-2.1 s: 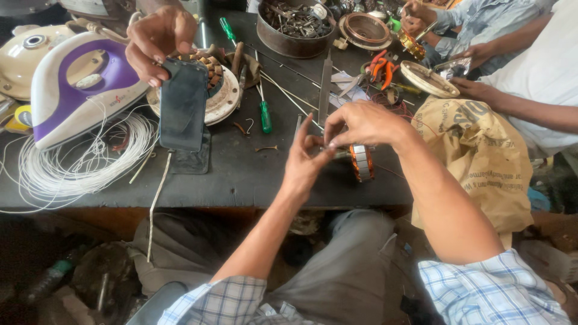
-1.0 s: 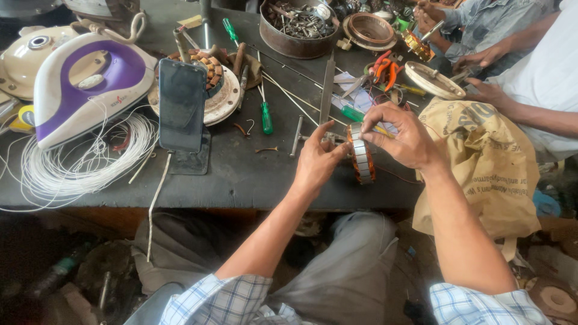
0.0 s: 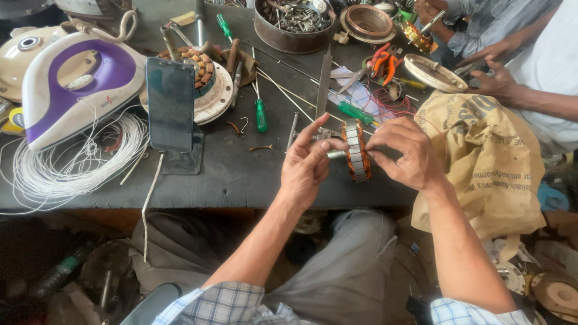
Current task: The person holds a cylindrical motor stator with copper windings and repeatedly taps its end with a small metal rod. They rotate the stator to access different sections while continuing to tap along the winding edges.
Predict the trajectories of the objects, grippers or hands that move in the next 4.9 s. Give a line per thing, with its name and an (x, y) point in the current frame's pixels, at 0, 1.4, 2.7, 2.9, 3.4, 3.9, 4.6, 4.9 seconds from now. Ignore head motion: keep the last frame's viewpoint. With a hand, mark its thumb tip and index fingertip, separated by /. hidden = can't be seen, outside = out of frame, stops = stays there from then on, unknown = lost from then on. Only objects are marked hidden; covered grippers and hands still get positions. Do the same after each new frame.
left hand: (326, 141)/(327, 115) (322, 166)/(321, 131) (321, 167)/(322, 134) stops
right hand: (370, 153)/(371, 146) (350, 151)/(349, 138) (375, 139)/(374, 133) (365, 152)/(367, 145) (370, 154)/(371, 147) (355, 155)/(363, 139) (345, 152)/(362, 134) (346, 153)/(360, 135)

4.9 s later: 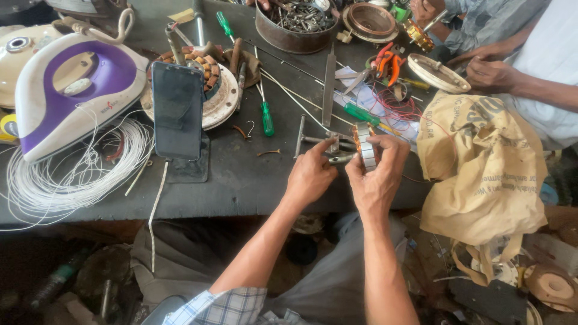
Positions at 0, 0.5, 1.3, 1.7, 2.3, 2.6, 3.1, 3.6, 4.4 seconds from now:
motor stator with copper windings: (366, 152) (363, 156) (369, 160) (365, 156) (364, 158) (364, 158) (364, 157) (367, 171) (363, 160)
left hand: (331, 170)/(333, 138) (329, 167)/(328, 136) (345, 152)/(321, 123) (351, 150)/(332, 122) (350, 152)/(336, 119) (310, 133)/(334, 127) (306, 126)/(339, 130) (279, 118)/(318, 116) (348, 152)/(332, 126)
right hand: (357, 157)/(373, 138) (380, 156)/(386, 133) (339, 142)/(335, 135) (345, 129)/(338, 123) (381, 149)/(379, 141) (380, 160)/(378, 150) (380, 157)/(381, 148) (343, 155)/(335, 148) (343, 135)/(340, 129)

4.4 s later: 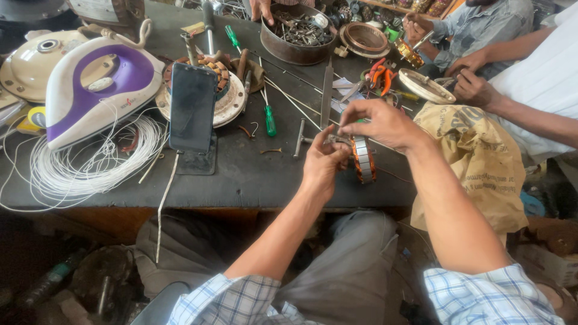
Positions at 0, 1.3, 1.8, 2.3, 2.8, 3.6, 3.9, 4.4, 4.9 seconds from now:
left hand: (348, 149)/(334, 127) (347, 150)/(348, 128) (328, 150)/(331, 138) (321, 144)/(320, 131) (339, 142)/(337, 129) (349, 147)/(336, 126) (349, 151)/(335, 129) (326, 139)/(321, 119) (333, 136)/(331, 109)
right hand: (344, 133)/(342, 127) (378, 158)/(378, 149) (377, 145)/(376, 138) (339, 152)/(335, 145) (332, 137)/(331, 131) (372, 139)/(373, 132) (376, 151)/(378, 142) (377, 157)/(377, 149) (378, 156)/(378, 149)

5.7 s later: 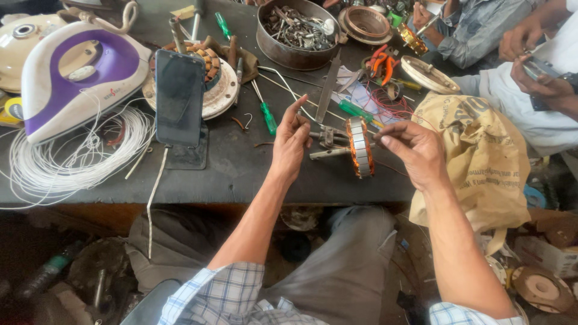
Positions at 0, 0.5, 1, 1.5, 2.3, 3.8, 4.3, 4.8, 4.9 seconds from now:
motor stator with copper windings: (359, 147) (359, 147) (359, 147) (359, 147) (360, 158) (365, 147) (365, 148) (364, 159) (364, 159)
left hand: (309, 126)/(305, 97) (294, 119)/(286, 90) (325, 141)/(315, 122) (290, 122)/(276, 104) (349, 144)/(320, 121) (314, 112)/(343, 125) (292, 115)/(332, 120) (289, 115)/(321, 125) (283, 113)/(317, 119)
right hand: (382, 139)/(381, 129) (332, 145)/(329, 143) (325, 133)/(323, 126) (340, 157)/(331, 151) (330, 140)/(329, 133) (374, 148)/(375, 138) (377, 153)/(379, 140) (359, 133)/(355, 127) (340, 149)/(340, 136)

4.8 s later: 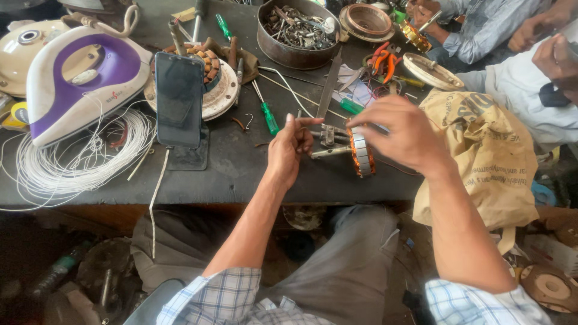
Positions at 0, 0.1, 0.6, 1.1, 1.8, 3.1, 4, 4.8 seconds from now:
motor stator with copper windings: (361, 150) (361, 150) (361, 150) (359, 148) (364, 146) (359, 152) (367, 152) (374, 150)
left hand: (289, 115)/(321, 123) (283, 112)/(317, 118) (311, 132)/(313, 119) (348, 140)/(326, 116) (309, 116)/(347, 120) (326, 134)/(327, 117) (341, 146)/(336, 119) (354, 166)/(334, 122)
right hand: (358, 131)/(354, 125) (340, 147)/(340, 134) (333, 133)/(330, 127) (358, 122)/(354, 117) (380, 147)/(377, 138) (346, 122)/(339, 116) (377, 133)/(372, 123) (380, 139)/(378, 131)

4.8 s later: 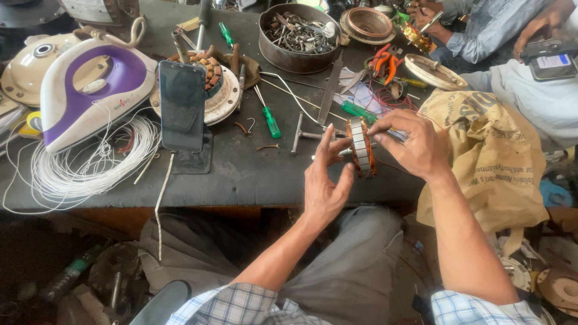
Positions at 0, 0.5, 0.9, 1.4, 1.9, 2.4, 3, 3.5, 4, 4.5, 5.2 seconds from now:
motor stator with copper windings: (360, 147) (360, 143) (368, 144) (365, 132) (365, 140) (366, 139) (369, 140) (362, 143) (358, 143) (358, 158) (358, 158)
left hand: (350, 166)/(329, 123) (380, 172)/(341, 121) (383, 162)/(366, 110) (372, 150)/(376, 113) (370, 152)/(356, 122) (368, 149)/(357, 116) (359, 148)/(340, 102) (332, 139)/(309, 102) (321, 136)/(305, 106) (314, 129)/(301, 100) (311, 142)/(295, 114)
right hand: (376, 138)/(373, 130) (372, 146)/(376, 138) (374, 147)/(374, 138) (376, 146)/(374, 142) (365, 132)/(363, 128) (364, 134)/(364, 128) (361, 135)/(360, 129) (359, 147)/(357, 132) (375, 145)/(372, 134) (334, 141)/(336, 131) (324, 143)/(317, 136)

